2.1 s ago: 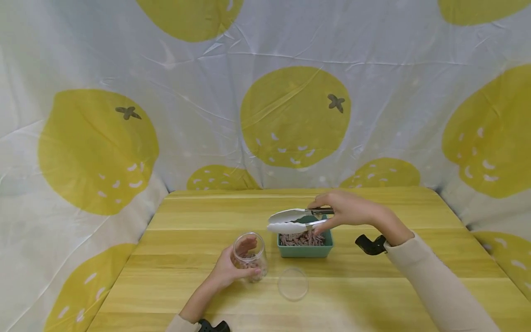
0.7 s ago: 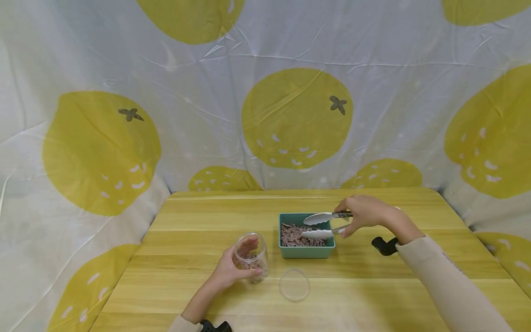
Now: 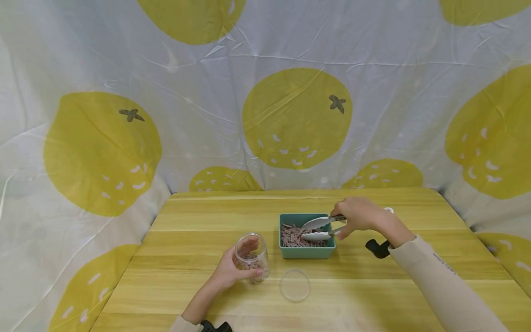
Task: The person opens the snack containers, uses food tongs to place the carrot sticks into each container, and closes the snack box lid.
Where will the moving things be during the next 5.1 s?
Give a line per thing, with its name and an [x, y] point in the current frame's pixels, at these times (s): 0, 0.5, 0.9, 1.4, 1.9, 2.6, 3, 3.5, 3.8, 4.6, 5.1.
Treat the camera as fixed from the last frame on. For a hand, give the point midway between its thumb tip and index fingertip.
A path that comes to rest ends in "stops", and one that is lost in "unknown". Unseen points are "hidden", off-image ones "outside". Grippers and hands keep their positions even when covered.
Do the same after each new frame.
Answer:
metal food tongs with white tips: [327, 227] [327, 226] [326, 224] [326, 221] [323, 219] [303, 218] [289, 224] [283, 230] [280, 231] [274, 231] [274, 231]
bunch of brownish snack sticks: hidden hidden hidden [299, 224] [293, 223] [269, 223] [254, 234] [249, 243] hidden hidden hidden
right hand: [329, 229] [329, 229] [330, 226] [329, 224] [326, 221] [309, 217] [293, 227] [285, 233] [282, 234] stops

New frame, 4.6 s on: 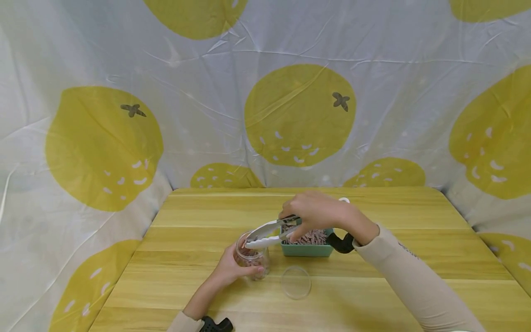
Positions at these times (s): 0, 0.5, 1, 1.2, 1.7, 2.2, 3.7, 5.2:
metal food tongs with white tips: [275, 231] [276, 230] [305, 219] [312, 220] [312, 228] stops
right hand: [279, 232] [281, 231] [306, 218] [314, 221] [314, 228] stops

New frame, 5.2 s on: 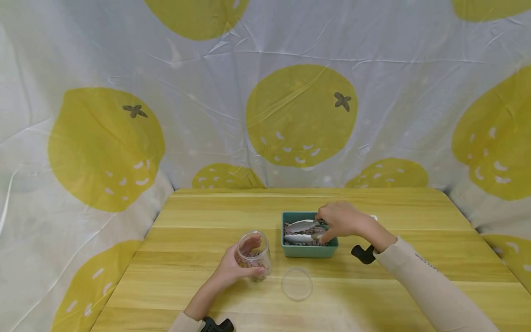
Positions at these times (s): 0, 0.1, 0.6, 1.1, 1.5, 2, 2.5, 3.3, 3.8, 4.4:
metal food tongs with white tips: [310, 231] [310, 231] [312, 232] [314, 230] [319, 227] [326, 222] [331, 218] [321, 208] [300, 215] [284, 226]
bunch of brownish snack sticks: hidden hidden hidden hidden hidden [296, 224] [300, 219] [287, 211] [263, 220] [250, 237]
right hand: [313, 233] [314, 233] [314, 235] [316, 233] [321, 229] [328, 224] [334, 220] [327, 210] [305, 215] [288, 229]

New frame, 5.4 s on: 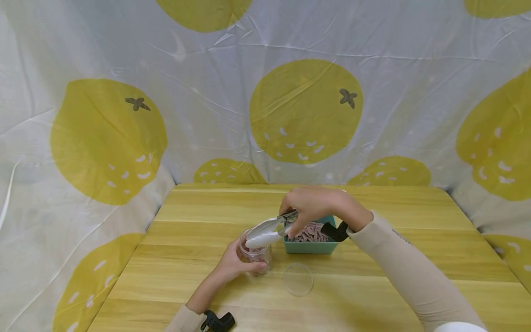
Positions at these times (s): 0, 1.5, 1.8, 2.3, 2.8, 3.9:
metal food tongs with white tips: [274, 230] [317, 224] [315, 225] [313, 228] [311, 228] [319, 223]
right hand: [282, 234] [320, 225] [318, 227] [315, 231] [315, 232] [321, 226]

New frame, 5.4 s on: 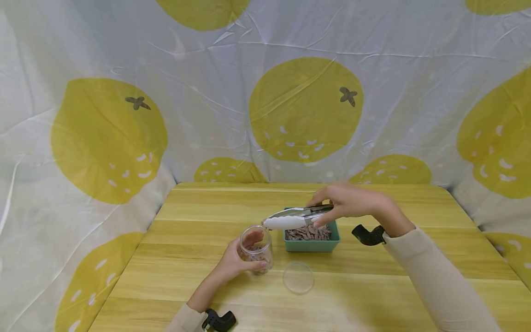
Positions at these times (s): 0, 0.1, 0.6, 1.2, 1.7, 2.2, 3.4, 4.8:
metal food tongs with white tips: [300, 217] [294, 219] [282, 223] [274, 226] [269, 229] [272, 226] [330, 221] [323, 226]
right hand: [304, 220] [299, 221] [286, 225] [286, 229] [279, 232] [279, 228] [337, 228] [331, 233]

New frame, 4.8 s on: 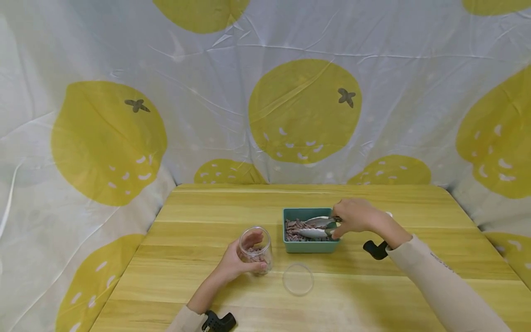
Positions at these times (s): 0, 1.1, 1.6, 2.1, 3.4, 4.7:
metal food tongs with white tips: [322, 227] [331, 219] [332, 218] [334, 216] [310, 210] [277, 228]
bunch of brownish snack sticks: hidden [306, 220] [306, 220] [307, 216] [271, 218] [250, 244]
right hand: [330, 233] [335, 227] [336, 227] [336, 223] [315, 212] [288, 231]

